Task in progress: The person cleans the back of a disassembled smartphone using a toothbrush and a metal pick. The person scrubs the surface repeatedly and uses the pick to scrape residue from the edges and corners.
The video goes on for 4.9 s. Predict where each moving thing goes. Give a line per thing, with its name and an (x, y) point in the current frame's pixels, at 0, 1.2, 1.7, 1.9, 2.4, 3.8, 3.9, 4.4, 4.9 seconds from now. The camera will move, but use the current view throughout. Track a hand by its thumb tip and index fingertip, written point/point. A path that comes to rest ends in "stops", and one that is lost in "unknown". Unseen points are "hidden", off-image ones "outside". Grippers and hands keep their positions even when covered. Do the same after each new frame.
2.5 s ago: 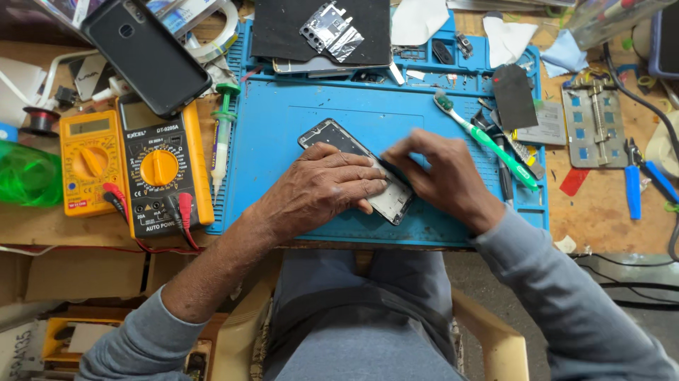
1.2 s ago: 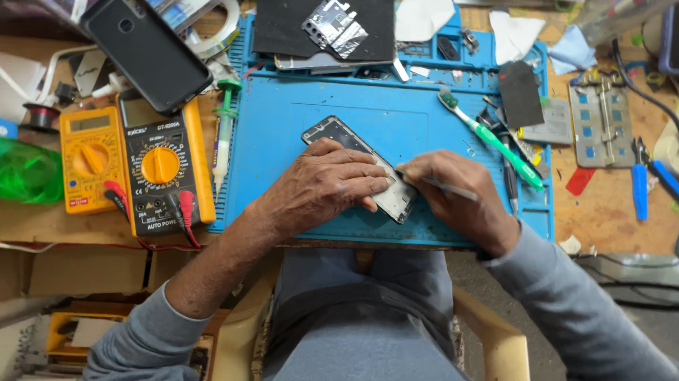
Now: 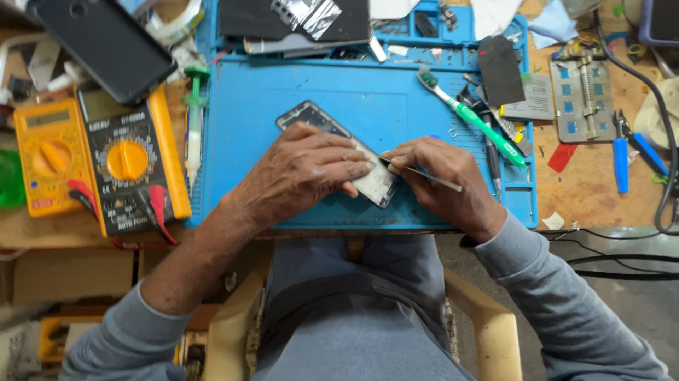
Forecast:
thin metal pick: (424, 175) (420, 156) (415, 150) (419, 155) (417, 157) (387, 133) (367, 117) (356, 112) (420, 104)
left hand: (353, 190)/(369, 167) (353, 193)/(365, 169) (352, 192)/(365, 172) (349, 194)/(364, 174) (349, 190)/(363, 168) (343, 201)/(358, 177) (344, 196)/(360, 174) (343, 193)/(360, 175) (351, 200)/(366, 174)
right hand: (402, 175)/(404, 168) (392, 158)/(395, 153) (386, 157)/(391, 151) (383, 156)/(387, 152) (379, 153)/(384, 149) (350, 133)/(356, 128) (337, 122)/(343, 114) (329, 115)/(335, 109) (458, 119)/(467, 98)

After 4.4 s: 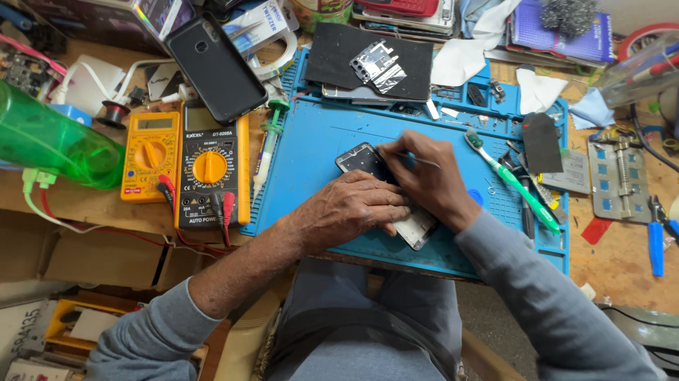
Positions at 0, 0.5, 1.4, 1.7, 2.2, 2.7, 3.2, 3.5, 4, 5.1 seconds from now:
green and white toothbrush: (511, 180) (517, 172) (497, 248) (502, 242) (494, 241) (491, 248) (458, 199) (427, 187) (414, 165) (429, 156)
thin metal pick: (412, 158) (472, 159) stops
right hand: (385, 156)/(391, 152) (500, 177)/(510, 161) (495, 258)/(473, 230) (503, 254)/(480, 226) (499, 257)/(475, 228) (491, 262)/(473, 230) (454, 211)/(445, 185) (426, 193)/(409, 170) (409, 173)/(397, 157) (421, 166)/(409, 145)

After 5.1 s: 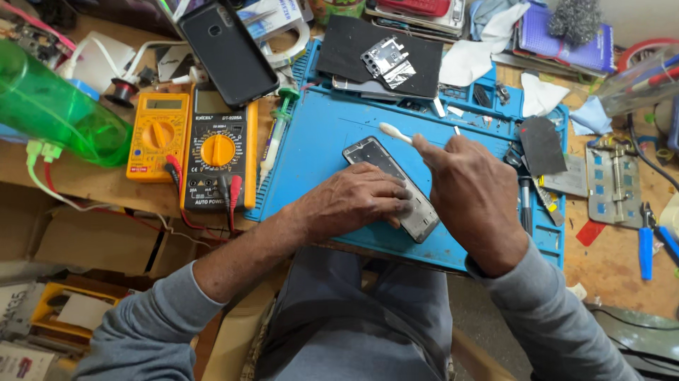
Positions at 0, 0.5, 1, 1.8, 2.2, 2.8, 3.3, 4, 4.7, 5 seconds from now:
disassembled smartphone frame: (392, 187) (391, 189) (389, 186) (389, 193) (390, 199) (382, 216) (95, 166) (205, 225) (381, 185) (381, 182)
green and white toothbrush: (435, 151) (453, 190) (500, 228) (493, 247) (505, 247) (544, 249) (631, 194) (656, 373) (486, 239) (460, 208)
left hand: (393, 226)/(407, 212) (394, 227)/(406, 210) (393, 227)/(408, 208) (390, 239)/(407, 205) (386, 240)/(414, 175) (384, 246)/(403, 186) (101, 183)/(157, 141) (179, 231)/(264, 148) (400, 224)/(410, 156) (400, 218)/(410, 159)
right hand: (426, 163)/(414, 142) (450, 186)/(431, 181) (489, 232)/(469, 218) (506, 259)/(481, 231) (504, 266)/(501, 231) (538, 265)/(553, 235) (602, 216)/(637, 173) outside/(672, 333) (482, 266)/(479, 219) (462, 226)/(453, 188)

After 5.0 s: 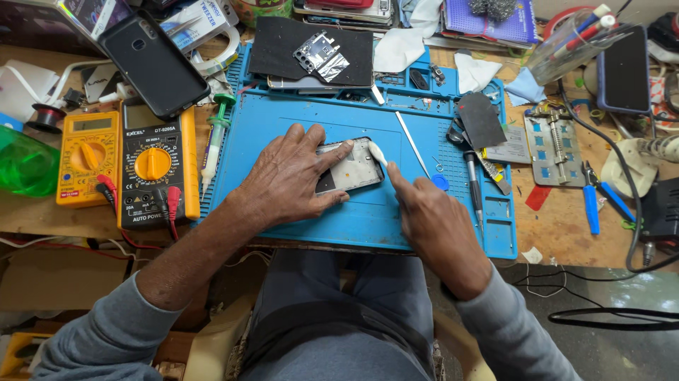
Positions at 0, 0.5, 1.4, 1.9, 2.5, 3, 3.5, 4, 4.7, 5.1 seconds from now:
disassembled smartphone frame: (325, 169) (324, 172) (325, 171) (327, 171) (329, 172) (335, 179) (338, 191) (338, 191) (339, 172) (342, 185)
green and white toothbrush: (400, 184) (398, 180) (397, 184) (399, 181) (429, 151) (451, 130) stops
thin metal pick: (413, 144) (413, 144) (413, 144) (413, 144) (413, 144) (415, 131) (402, 133) (408, 136) (439, 160) (452, 161)
left hand: (345, 201)/(348, 144) (346, 201)/(348, 146) (346, 199)/(348, 145) (346, 199)/(346, 144) (344, 202)/(346, 147) (352, 209)/(351, 149) (358, 166)/(371, 143) (375, 127)/(378, 122) (349, 207)/(363, 164) (399, 184)/(403, 163)
right hand: (403, 200)/(391, 166) (407, 196)/(392, 159) (407, 201)/(389, 168) (404, 200)/(387, 165) (419, 164)/(409, 135) (421, 153)/(417, 141) (418, 142)/(409, 115) (424, 141)/(407, 118) (423, 164)/(442, 155) (438, 162)/(456, 156)

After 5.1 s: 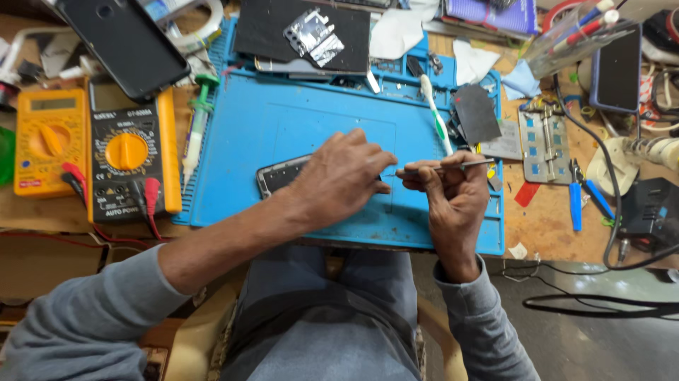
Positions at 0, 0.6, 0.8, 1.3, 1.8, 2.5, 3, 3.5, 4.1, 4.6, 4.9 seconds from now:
disassembled smartphone frame: (318, 177) (318, 177) (318, 177) (317, 181) (317, 183) (316, 181) (316, 182) (315, 182) (315, 183) (314, 187) (313, 190)
thin metal pick: (440, 167) (488, 179) (479, 181) (419, 188) (411, 191) (406, 218) (395, 205) (391, 198) (383, 186) (388, 197) (387, 196)
left hand: (385, 189)/(389, 167) (403, 92)/(409, 97) (377, 112)/(393, 99) (343, 205)/(350, 167) (342, 201)/(334, 181) (340, 205)/(332, 179) (340, 206)/(334, 179) (339, 205)/(335, 179) (338, 205)/(332, 181) (337, 208)/(332, 183) (337, 211)/(334, 186)
right hand: (426, 168)/(444, 162) (468, 176)/(489, 170) (460, 177)/(477, 173) (395, 188)/(411, 180) (387, 187)/(397, 187) (382, 198)/(387, 197) (375, 192)/(383, 190) (372, 183)/(381, 184) (368, 180)/(377, 181) (366, 170)/(377, 171) (366, 170)/(375, 171)

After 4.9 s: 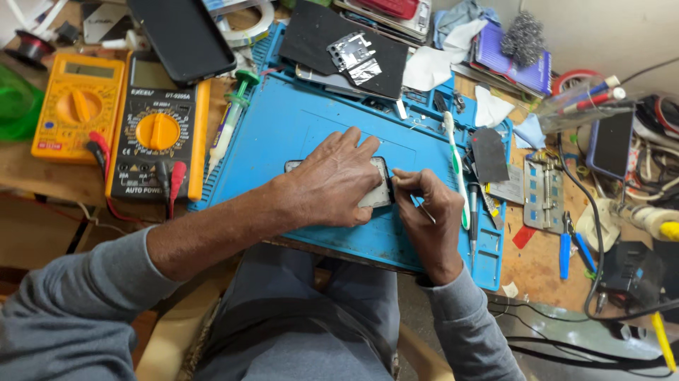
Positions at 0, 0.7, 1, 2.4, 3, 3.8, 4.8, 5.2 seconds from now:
thin metal pick: (416, 202) (426, 182) (428, 189) (423, 215) (422, 215) (427, 229) (411, 230) (407, 239)
left hand: (362, 209)/(361, 184) (365, 208)/(376, 181) (362, 210)/(372, 183) (362, 209)/(362, 186) (360, 207)/(360, 183) (360, 210)/(351, 181) stops
right hand: (397, 173)/(406, 176) (396, 168)/(403, 171) (402, 175)/(409, 179) (403, 197)/(412, 199) (403, 204)/(413, 206) (403, 208)/(409, 211) (401, 218)/(405, 216) (398, 215)/(399, 209)

